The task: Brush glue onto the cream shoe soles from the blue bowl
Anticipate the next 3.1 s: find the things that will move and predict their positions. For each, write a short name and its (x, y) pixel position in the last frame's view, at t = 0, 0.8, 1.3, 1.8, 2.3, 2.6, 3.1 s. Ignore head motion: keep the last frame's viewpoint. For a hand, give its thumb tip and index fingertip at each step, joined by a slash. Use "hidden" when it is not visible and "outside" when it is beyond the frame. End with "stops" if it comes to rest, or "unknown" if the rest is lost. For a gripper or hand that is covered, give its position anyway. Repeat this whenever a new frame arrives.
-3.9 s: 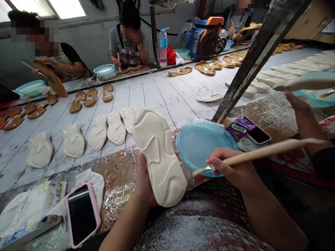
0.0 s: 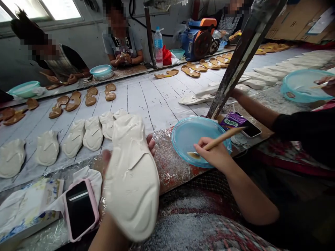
cream shoe sole: (131, 176) (139, 144) (144, 157) (149, 150) (151, 153) (146, 154) (152, 116)
wooden-handled glue brush: (217, 142) (240, 202) (255, 215) (249, 191) (248, 169) (243, 153) (218, 145)
left hand: (112, 145)/(141, 135) (110, 145)/(165, 129) (123, 137)/(154, 122) (117, 139)/(145, 130) (116, 142)/(144, 133) (125, 144)/(137, 137) (143, 118)/(143, 118)
right hand: (193, 147)/(201, 153) (188, 189)/(189, 187) (206, 226)/(203, 214) (200, 187)/(198, 187) (182, 174)/(186, 176) (196, 153)/(197, 160) (193, 141)/(192, 150)

